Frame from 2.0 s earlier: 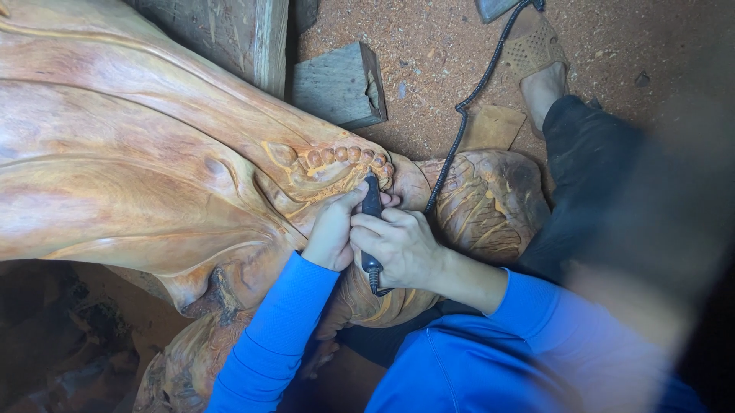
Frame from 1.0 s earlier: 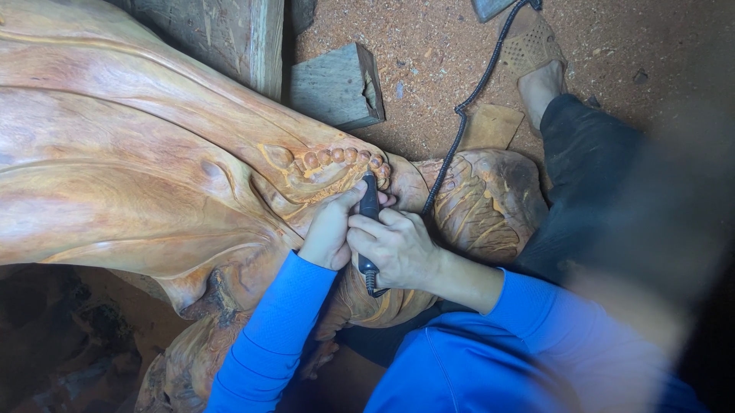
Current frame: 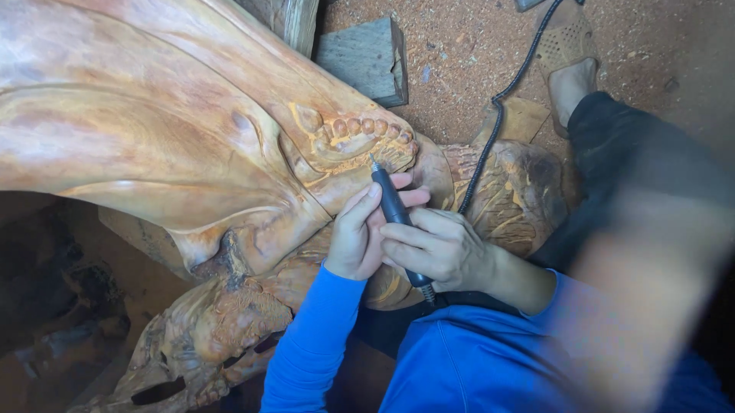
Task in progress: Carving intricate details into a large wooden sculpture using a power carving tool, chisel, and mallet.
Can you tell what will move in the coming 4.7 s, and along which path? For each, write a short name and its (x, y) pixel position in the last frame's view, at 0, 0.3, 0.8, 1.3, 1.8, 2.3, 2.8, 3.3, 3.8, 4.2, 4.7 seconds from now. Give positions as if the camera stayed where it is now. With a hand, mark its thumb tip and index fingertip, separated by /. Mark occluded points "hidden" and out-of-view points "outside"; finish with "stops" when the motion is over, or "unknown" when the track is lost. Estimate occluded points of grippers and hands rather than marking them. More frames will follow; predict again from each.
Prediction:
black corded rotary carving tool: (399, 224) (379, 236) (340, 213) (334, 199) (334, 200) (329, 203) (329, 204) (326, 204) (329, 207) (344, 207) (355, 256)
left hand: (374, 187)/(403, 178) (344, 208)/(366, 196) (318, 199)/(329, 180) (314, 185)/(327, 169) (314, 183)/(328, 169) (309, 185)/(324, 171) (307, 186)/(322, 171) (306, 186)/(322, 171) (310, 189)/(326, 175) (327, 191)/(338, 176) (339, 239)/(353, 226)
right hand: (391, 252)/(380, 244) (414, 256)/(376, 241) (353, 238)/(328, 202) (337, 221)/(310, 195) (338, 221)/(312, 195) (333, 225)/(309, 197) (329, 228)/(306, 197) (328, 226)/(304, 197) (335, 232)/(310, 201) (348, 233)/(321, 203) (376, 288)/(353, 249)

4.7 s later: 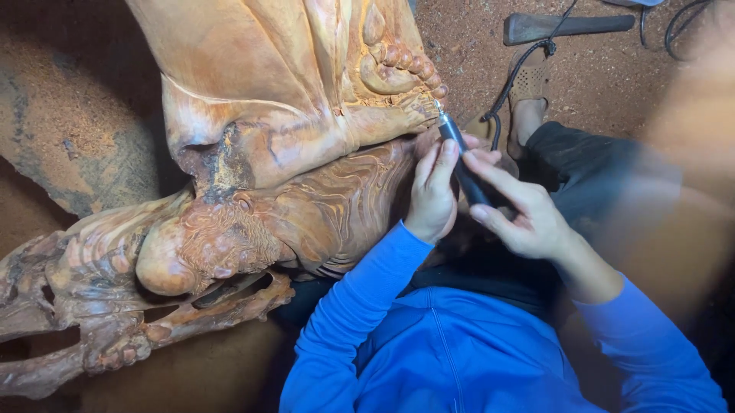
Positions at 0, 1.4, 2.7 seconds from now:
black corded rotary carving tool: (463, 164) (516, 128) (540, 89)
left hand: (449, 141)/(463, 134) (489, 115)/(510, 105) (518, 64)/(531, 60)
right hand: (480, 204)/(479, 149) outside/(595, 3) outside

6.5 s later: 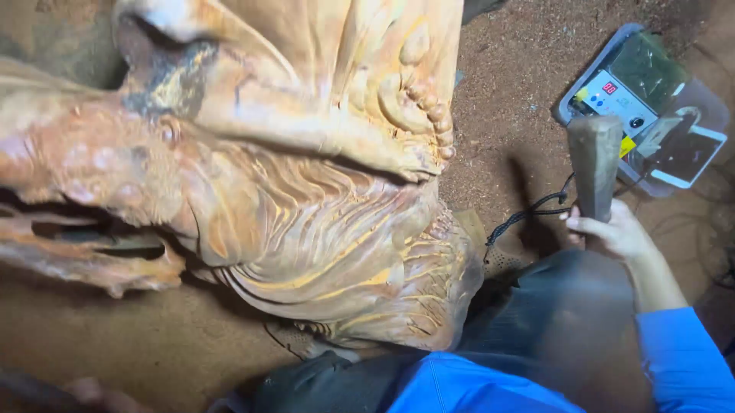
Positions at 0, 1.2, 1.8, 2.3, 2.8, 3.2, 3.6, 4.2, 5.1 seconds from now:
tapered wooden mallet: (595, 184) (696, 169) (641, 95) (637, 87) (664, 91) (667, 74) (686, 43) (686, 65) (720, 117)
dark-handled chisel: hidden (591, 116) (545, 76) (531, 67) (556, 74) (544, 61) (544, 37) (535, 57) (516, 88)
right hand: (577, 223)/(577, 216) (717, 149)/(729, 121) (602, 115)/(632, 80) (595, 112)/(605, 83) (615, 103)/(636, 83) (621, 87)/(632, 67) (646, 71)/(652, 36) (644, 79)/(680, 26) (661, 99)/(684, 55)

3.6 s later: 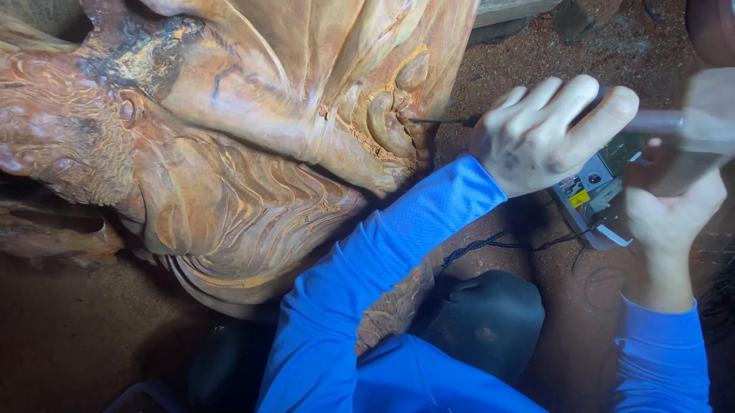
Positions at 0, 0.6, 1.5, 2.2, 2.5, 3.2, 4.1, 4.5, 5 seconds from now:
tapered wooden mallet: (683, 161) (677, 187) (689, 251) (658, 283) (604, 261) (592, 250) (637, 212) (681, 255) (637, 279)
dark-handled chisel: (546, 122) (529, 143) (498, 173) (476, 180) (470, 187) (460, 186) (513, 163) (482, 161) (437, 135)
left hand: (600, 96)/(619, 88) (585, 130)/(592, 130) (576, 177)/(551, 181) (551, 200)/(525, 203) (536, 225)/(524, 216) (520, 211)/(501, 208) (576, 158)/(562, 165) (556, 173)/(532, 164) (497, 144)/(473, 146)
right hand: (637, 171)/(655, 138) (632, 181)/(685, 143) (640, 207)/(678, 173) (617, 207)/(630, 207) (607, 216)/(624, 215) (592, 211)/(607, 209) (589, 209)/(630, 182) (641, 209)/(685, 207) (645, 211)/(660, 216)

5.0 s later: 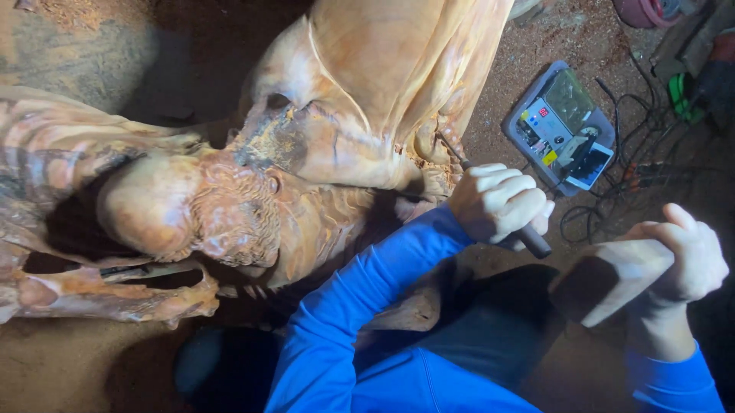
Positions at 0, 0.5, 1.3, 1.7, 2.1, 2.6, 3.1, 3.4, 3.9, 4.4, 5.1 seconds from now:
tapered wooden mallet: (632, 270) (594, 297) (595, 327) (630, 349) (608, 335) (543, 310) (547, 342) (534, 311) (535, 294) (539, 287) (525, 303)
dark-handled chisel: (496, 197) (496, 214) (528, 246) (543, 262) (537, 299) (554, 260) (548, 262) (534, 240) (515, 222) (512, 227) (522, 200)
left hand: (547, 205)/(529, 207) (542, 234)/(530, 231) (521, 274)/(547, 259) (518, 293)/(545, 280) (551, 332)/(549, 323) (601, 278)/(575, 279) (582, 277)/(558, 280) (566, 255)/(547, 265) (553, 237)/(536, 246) (545, 235)/(531, 243) (526, 217)/(539, 195)
right hand: (631, 220)/(642, 224) (585, 269)/(605, 280) (601, 303)/(608, 308) (637, 335)/(645, 335) (571, 346)/(598, 334) (528, 330)/(546, 326) (533, 323)/(564, 322) (529, 330)/(559, 309) (525, 318)/(554, 299) (532, 317)/(557, 301) (503, 330)/(520, 325)

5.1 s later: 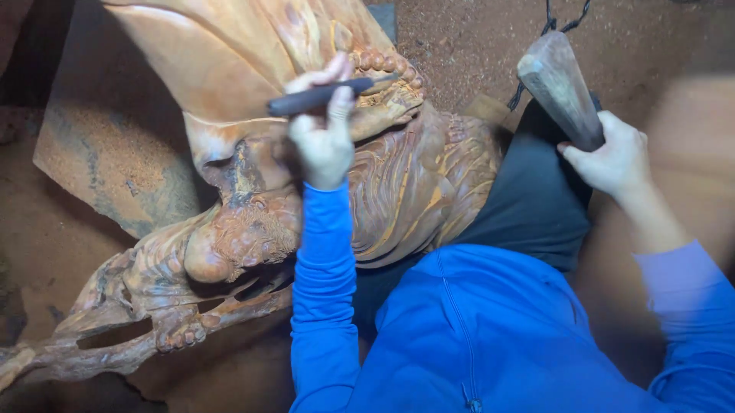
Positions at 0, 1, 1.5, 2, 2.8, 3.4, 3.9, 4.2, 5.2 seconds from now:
tapered wooden mallet: (572, 106) (581, 92) (540, 103) (520, 93) (518, 106) (570, 81) (585, 105) (594, 95) (496, 117)
dark-handled chisel: (331, 93) (408, 68) (432, 59) hidden hidden (381, 92) (413, 48) (429, 39) (435, 47)
left hand: (355, 95)/(337, 77) (419, 74)/(429, 64) (438, 58)/(459, 51) (422, 68)/(442, 47) (416, 88)/(442, 47) (402, 83)/(402, 70) (428, 51)/(428, 31) (443, 40)/(444, 20) (446, 43)/(443, 39)
right hand: (566, 151)/(588, 130) (576, 129)/(597, 111) (560, 127)/(575, 98) (538, 96)/(550, 79) (537, 106)/(547, 97) (550, 127)/(574, 107) (591, 134)/(600, 103) (603, 126)/(610, 95) (515, 143)/(513, 97)

